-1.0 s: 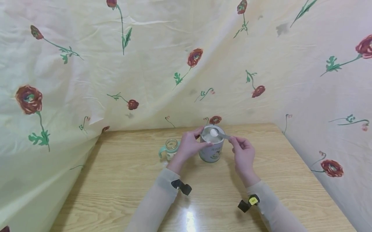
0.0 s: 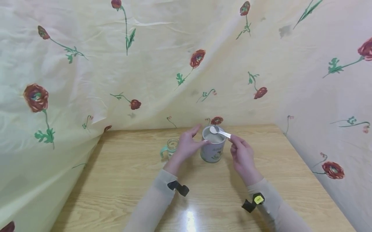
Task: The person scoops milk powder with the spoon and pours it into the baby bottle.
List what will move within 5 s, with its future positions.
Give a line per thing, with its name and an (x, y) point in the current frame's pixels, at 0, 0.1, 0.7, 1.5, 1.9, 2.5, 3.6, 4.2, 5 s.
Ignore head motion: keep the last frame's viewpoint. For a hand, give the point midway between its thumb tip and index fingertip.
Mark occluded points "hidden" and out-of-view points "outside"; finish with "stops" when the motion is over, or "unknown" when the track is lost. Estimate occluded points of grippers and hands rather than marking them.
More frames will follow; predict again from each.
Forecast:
metal measuring spoon: (220, 132) (219, 132) (210, 132) (189, 137) (184, 138) (181, 141) (178, 145) stops
left hand: (211, 133) (208, 132) (182, 135) (169, 144) (170, 145) (172, 148) stops
right hand: (238, 136) (238, 135) (228, 136) (207, 141) (202, 141) (198, 142) (190, 149) stops

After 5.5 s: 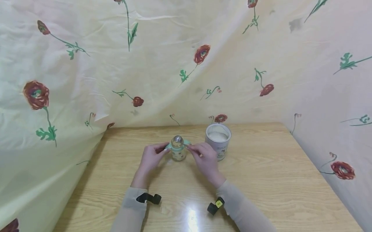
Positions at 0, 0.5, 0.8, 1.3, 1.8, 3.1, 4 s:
metal measuring spoon: (183, 144) (183, 144) (184, 142) (185, 140) (187, 136) (217, 132) (221, 136)
left hand: (176, 146) (176, 146) (176, 146) (175, 146) (175, 144) (196, 135) (212, 138)
right hand: (194, 149) (195, 148) (197, 145) (201, 141) (206, 138) (237, 131) (236, 133)

